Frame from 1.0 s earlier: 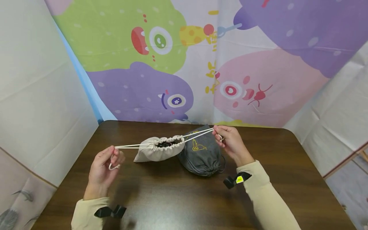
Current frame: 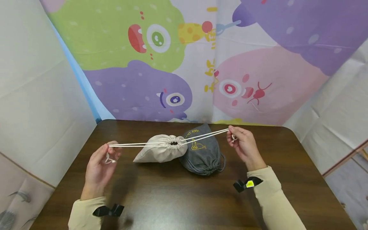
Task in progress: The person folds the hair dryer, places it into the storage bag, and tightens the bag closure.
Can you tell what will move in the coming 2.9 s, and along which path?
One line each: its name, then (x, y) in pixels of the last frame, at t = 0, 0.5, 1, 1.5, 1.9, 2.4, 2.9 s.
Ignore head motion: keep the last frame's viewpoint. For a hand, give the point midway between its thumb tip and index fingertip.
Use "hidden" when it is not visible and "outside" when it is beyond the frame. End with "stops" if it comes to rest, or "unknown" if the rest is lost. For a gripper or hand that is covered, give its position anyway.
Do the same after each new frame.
cream drawstring hair dryer bag: (161, 149) (164, 156) (164, 158) (164, 158) (166, 163) stops
left hand: (112, 147) (123, 147) (135, 159) (135, 164) (147, 154) (151, 145) (147, 144)
right hand: (225, 129) (219, 130) (207, 148) (205, 149) (191, 142) (167, 143) (167, 145)

